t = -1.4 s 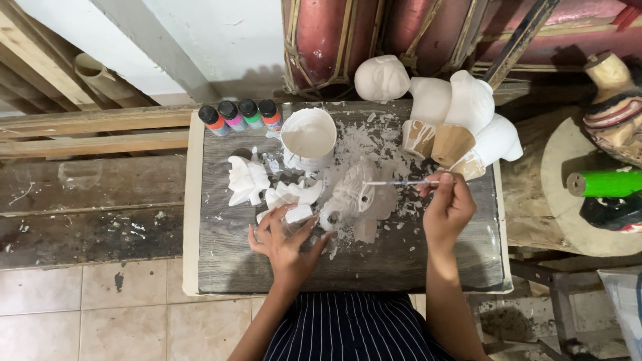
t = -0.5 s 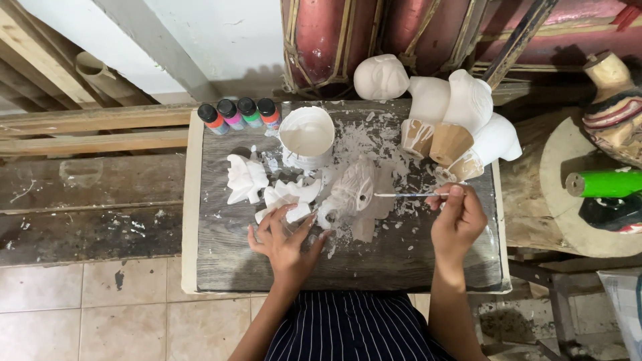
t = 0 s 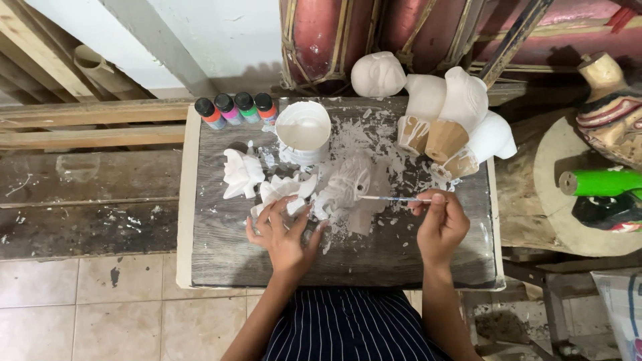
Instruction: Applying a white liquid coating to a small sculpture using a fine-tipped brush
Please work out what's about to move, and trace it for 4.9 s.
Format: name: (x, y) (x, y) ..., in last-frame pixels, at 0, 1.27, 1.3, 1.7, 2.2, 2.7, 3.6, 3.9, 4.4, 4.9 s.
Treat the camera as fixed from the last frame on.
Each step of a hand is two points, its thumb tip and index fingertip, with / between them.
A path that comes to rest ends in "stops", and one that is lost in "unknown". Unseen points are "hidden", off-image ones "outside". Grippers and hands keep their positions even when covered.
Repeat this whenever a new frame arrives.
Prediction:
fine-tipped paintbrush: (397, 199) (392, 203) (394, 202) (392, 201) (405, 192) (403, 191) (404, 183) (405, 178) (403, 170) (314, 121)
left hand: (321, 222)/(310, 211) (317, 207)/(306, 193) (317, 207)/(306, 192) (315, 202)/(305, 188) (313, 202)/(303, 187) (313, 201)/(303, 188) (313, 202)/(303, 188) (313, 201)/(302, 188) (313, 203)/(292, 183) (315, 167)/(254, 128)
right hand: (439, 192)/(418, 199) (432, 206)/(413, 206) (435, 206)/(416, 206) (437, 206)/(418, 207) (454, 196)/(433, 197) (447, 195)/(428, 195) (450, 189)/(431, 188) (450, 180)/(429, 182) (453, 172)/(430, 175) (318, 119)/(315, 119)

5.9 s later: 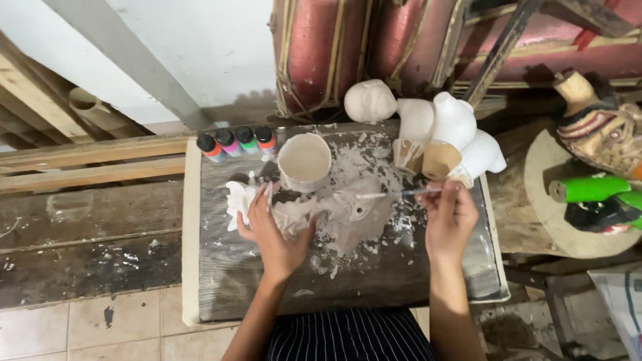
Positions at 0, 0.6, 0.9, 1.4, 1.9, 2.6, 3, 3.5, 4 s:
fine-tipped paintbrush: (399, 194) (403, 221) (404, 223) (395, 225) (402, 219) (409, 219) (411, 221) (396, 227) (406, 225)
left hand: (318, 216)/(268, 188) (348, 257)/(322, 233) (347, 254)/(325, 233) stops
right hand: (454, 183)/(434, 189) (451, 219)/(431, 224) (452, 222)/(431, 225) (442, 220)/(422, 225) (443, 216)/(426, 219) (455, 215)/(436, 219) (458, 215)/(439, 220) (439, 215)/(423, 222) (450, 215)/(432, 222)

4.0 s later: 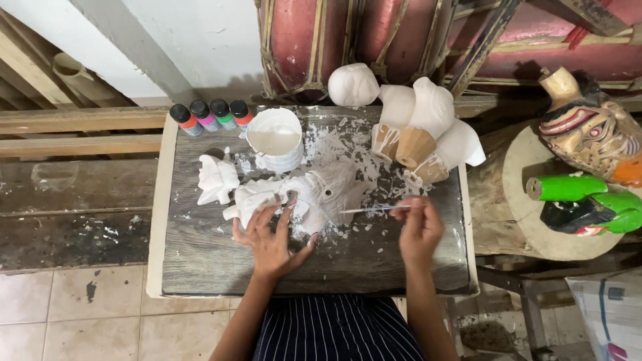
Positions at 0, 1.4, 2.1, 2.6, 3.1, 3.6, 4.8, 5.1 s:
fine-tipped paintbrush: (376, 209) (363, 205) (376, 204) (378, 204) (319, 122) hidden (389, 181) (370, 206)
right hand: (420, 201)/(402, 207) (405, 197)/(388, 205) (418, 198)/(401, 204) (415, 192)/(400, 200) (375, 113)/(358, 116) (280, 128)/(284, 133) (434, 179)/(413, 184) (401, 223)/(389, 220)

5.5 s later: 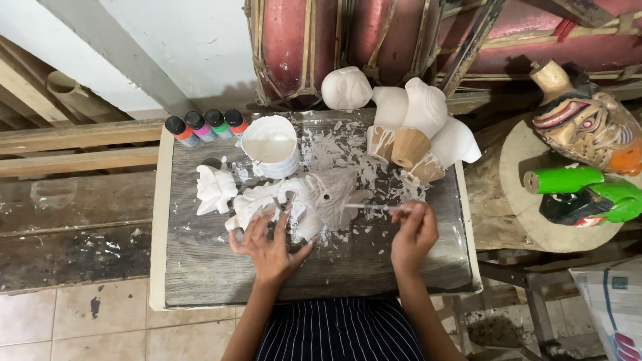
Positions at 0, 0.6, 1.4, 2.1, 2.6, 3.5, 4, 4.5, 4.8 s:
fine-tipped paintbrush: (375, 207) (366, 217) (368, 216) (379, 210) (372, 208) (380, 198) (372, 205) stops
white cup of coating: (271, 145) (271, 145) (271, 145) (271, 145) (271, 145) (271, 145) (271, 145) (244, 144) (240, 144)
left hand: (314, 232)/(287, 214) (314, 231)/(288, 214) (315, 231)/(288, 213) (314, 230)/(288, 214) (312, 229)/(288, 214) (314, 234)/(293, 220) (294, 180)/(212, 131) (265, 159)/(181, 122) (277, 180)/(184, 151)
right hand: (421, 208)/(405, 209) (389, 239)/(378, 235) (400, 237)/(386, 232) (425, 217)/(409, 217) (411, 206)/(395, 210) (414, 186)/(399, 196) (411, 191)/(394, 200) (415, 194)/(398, 203) (418, 193)/(402, 201)

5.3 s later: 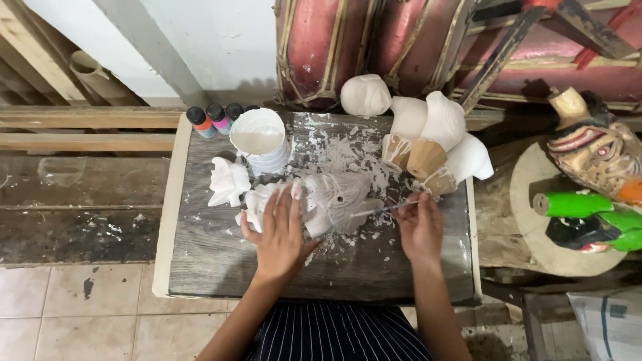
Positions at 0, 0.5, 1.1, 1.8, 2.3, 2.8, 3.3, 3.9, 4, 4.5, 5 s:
fine-tipped paintbrush: (386, 208) (382, 201) (375, 201) (367, 201) (334, 152) (330, 145) (347, 160) (371, 196) (362, 205) (373, 207) (360, 217)
white carved puppet head with ornate headdress: (311, 203) (312, 193) (312, 189) (303, 187) stops
left hand: (323, 234)/(294, 191) (313, 217)/(294, 169) (314, 205)/(296, 183) (299, 218)/(299, 197) (293, 219)/(299, 198) (293, 221)/(300, 196) (292, 221)/(299, 197) (292, 224)/(300, 200) (293, 223)/(300, 199) (297, 227)/(301, 201) (302, 229)/(302, 202)
right hand: (428, 193)/(410, 200) (423, 193)/(405, 197) (423, 200)/(406, 203) (404, 199)/(387, 202) (347, 134)/(347, 143) (336, 131)/(338, 137) (368, 143)/(360, 153) (409, 203)/(392, 203) (396, 205)/(380, 206) (410, 209)/(392, 213) (391, 220)/(377, 225)

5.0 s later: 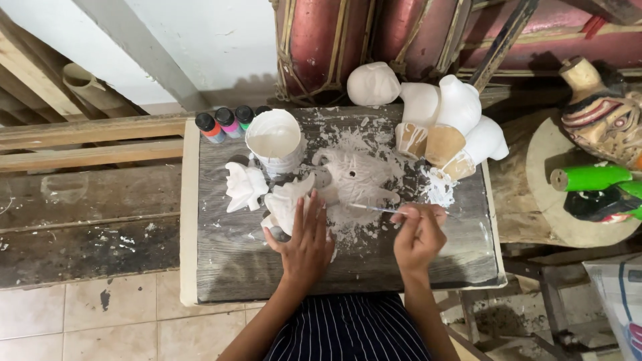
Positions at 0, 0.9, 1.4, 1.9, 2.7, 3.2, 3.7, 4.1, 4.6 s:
fine-tipped paintbrush: (381, 209) (390, 205) (413, 194) (402, 193) (390, 180) (384, 171) (378, 166) (387, 166) (403, 175)
right hand: (414, 208)/(399, 215) (426, 207)/(408, 210) (456, 200)/(436, 204) (442, 195)/(421, 201) (430, 177)/(413, 188) (416, 161)/(401, 171) (406, 151)/(395, 165) (425, 156)/(410, 166) (443, 166)/(425, 178)

